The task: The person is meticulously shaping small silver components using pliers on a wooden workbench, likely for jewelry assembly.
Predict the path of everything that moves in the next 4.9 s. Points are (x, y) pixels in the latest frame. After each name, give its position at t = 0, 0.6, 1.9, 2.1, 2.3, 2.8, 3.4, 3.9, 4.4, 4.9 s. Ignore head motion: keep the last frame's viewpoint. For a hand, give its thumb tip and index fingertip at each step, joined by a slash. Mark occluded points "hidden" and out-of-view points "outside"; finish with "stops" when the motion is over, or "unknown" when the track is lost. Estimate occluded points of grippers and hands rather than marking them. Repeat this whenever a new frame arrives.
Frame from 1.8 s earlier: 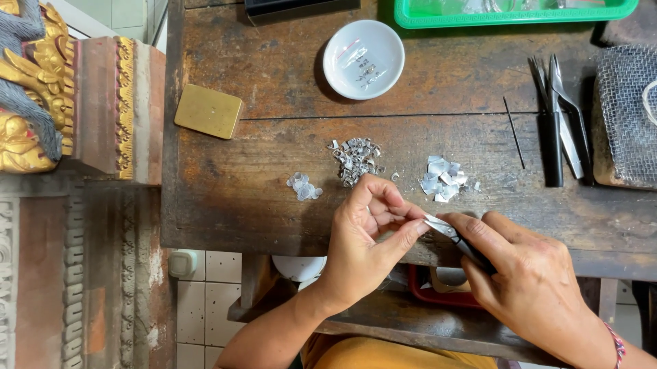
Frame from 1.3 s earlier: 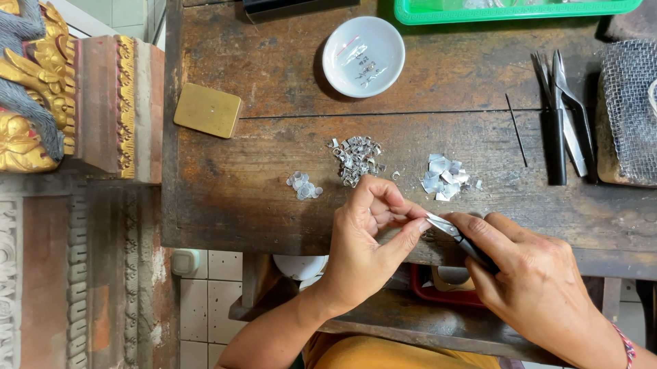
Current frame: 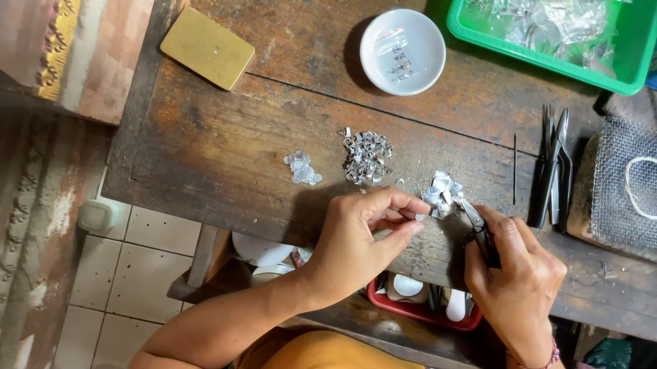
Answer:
small black-handled metal snips: (481, 233) (481, 232) (462, 254) (457, 253) (456, 253) (453, 256) (453, 259) stops
tiny round silver disc: (420, 217) (420, 209) (438, 231) (437, 234) (437, 235) (437, 236) stops
left hand: (421, 227)/(427, 212) (415, 220)/(416, 197) (431, 234)/(425, 211) (433, 239)/(420, 215) (433, 242)/(419, 216) (434, 242)/(418, 218) (434, 241)/(419, 219) (437, 244)/(424, 215) stops
right hand: (483, 238)/(477, 208) (485, 236)/(475, 206) (458, 250)/(454, 221) (457, 252)/(449, 222) (458, 257)/(448, 223) (454, 260)/(442, 226) stops

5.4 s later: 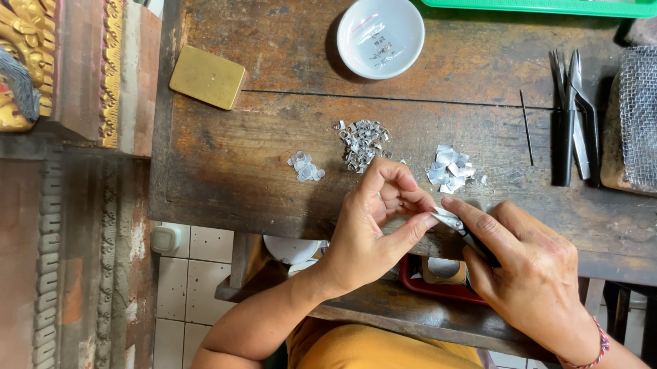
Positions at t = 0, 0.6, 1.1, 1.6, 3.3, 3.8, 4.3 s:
small black-handled metal snips: (467, 234) (468, 233) (468, 233) (468, 235) (501, 197) stops
tiny round silver disc: (434, 212) (434, 211) (434, 211) (434, 211) (424, 195) (292, 160) hidden
left hand: (434, 219)/(410, 194) (430, 217)/(412, 195) (431, 217)/(411, 193) (433, 217)/(410, 193) (424, 205)/(409, 173) (288, 164)/(288, 152) (260, 142)/(266, 133)
right hand: (473, 236)/(451, 202) (476, 239)/(452, 203) (474, 238)/(451, 203) (472, 244)/(450, 207) (506, 201)/(489, 169) unknown

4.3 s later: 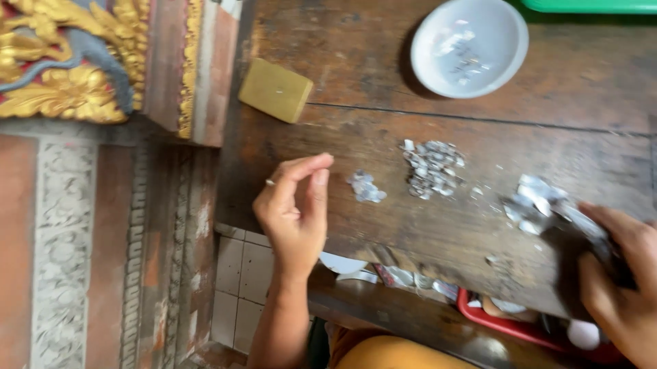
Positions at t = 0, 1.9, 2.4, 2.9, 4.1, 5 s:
small black-handled metal snips: (600, 240) hidden hidden hidden (622, 282) (595, 297)
small silver sheet piece: hidden hidden hidden hidden (535, 248) (553, 279)
left hand: (320, 170)/(327, 161) (521, 233)/(543, 224) (517, 232)/(542, 218) (521, 235)/(544, 210) (527, 248)/(530, 258) (556, 290)/(551, 287)

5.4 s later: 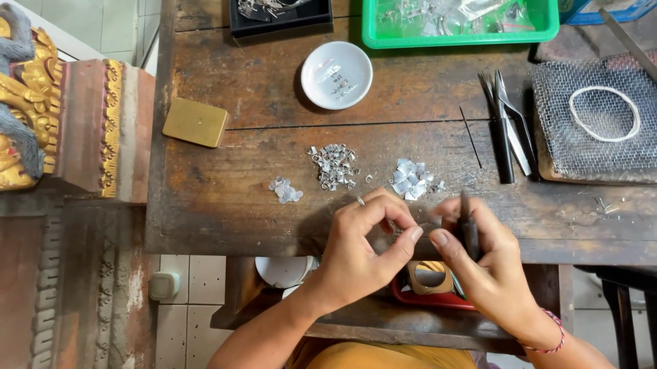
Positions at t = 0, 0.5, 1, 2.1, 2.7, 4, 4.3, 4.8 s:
small black-handled metal snips: (468, 228) (420, 252) (421, 254) stops
small silver sheet piece: (422, 230) (388, 214) (398, 227) (403, 225) (404, 230) (405, 223) stops
left hand: (415, 229)/(409, 232) (380, 216)/(374, 227) (392, 231)/(382, 239) (397, 227)/(390, 231) (402, 233)/(391, 242) (399, 226)/(395, 234) (400, 226)/(390, 237) (400, 226)/(391, 237)
right hand: (434, 236)/(438, 230) (400, 272)/(395, 263) (401, 275)/(386, 236) (406, 282)/(417, 281) (409, 288)/(409, 275) (413, 282)/(414, 274) (405, 275)/(402, 268) (408, 275)/(403, 268)

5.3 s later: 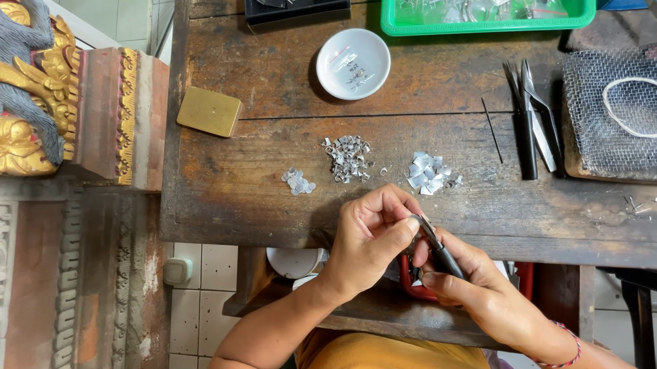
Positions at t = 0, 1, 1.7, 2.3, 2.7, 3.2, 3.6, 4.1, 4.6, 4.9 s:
small black-handled metal snips: (440, 251) (454, 236) (434, 258) (443, 252) (436, 253) (438, 253) stops
small silver sheet piece: (416, 218) (389, 176) (409, 227) (420, 217) (412, 221) (413, 221) stops
left hand: (415, 222)/(405, 231) (386, 181)/(389, 187) (404, 230)/(394, 238) (420, 222)/(408, 231) (414, 224)/(398, 237) (416, 226)/(400, 237) (414, 227)/(403, 234) (416, 229)/(398, 238) (414, 228)/(404, 233) (414, 227)/(404, 232)
right hand: (424, 274)/(421, 271) (435, 268)/(439, 259) (416, 280)/(404, 272) (421, 270)/(419, 265) (415, 273)/(410, 265) (418, 276)/(417, 271) (423, 278)/(423, 274) (420, 276)/(415, 272) (424, 283)/(422, 277) (427, 288)/(424, 279)

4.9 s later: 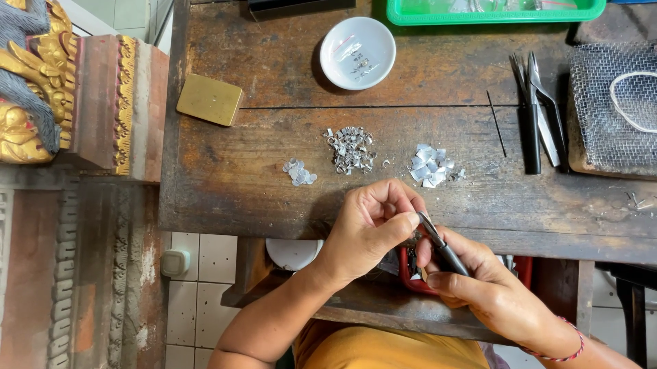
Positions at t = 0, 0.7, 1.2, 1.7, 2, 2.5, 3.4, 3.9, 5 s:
left hand: (416, 218)/(406, 222) (418, 220)/(405, 229) (417, 220)/(407, 225) (420, 215)/(411, 221) (417, 219)/(408, 225) (416, 220)/(406, 225) (420, 220)/(410, 223) (417, 221)/(407, 225) (405, 212)/(419, 202)
right hand: (427, 279)/(424, 270) (420, 267)/(414, 259) (426, 277)/(423, 266) (423, 269)/(425, 263) (422, 270)/(417, 262) (425, 275)/(424, 268) (422, 265)/(419, 262) (424, 271)/(427, 269) (431, 268)/(434, 261)

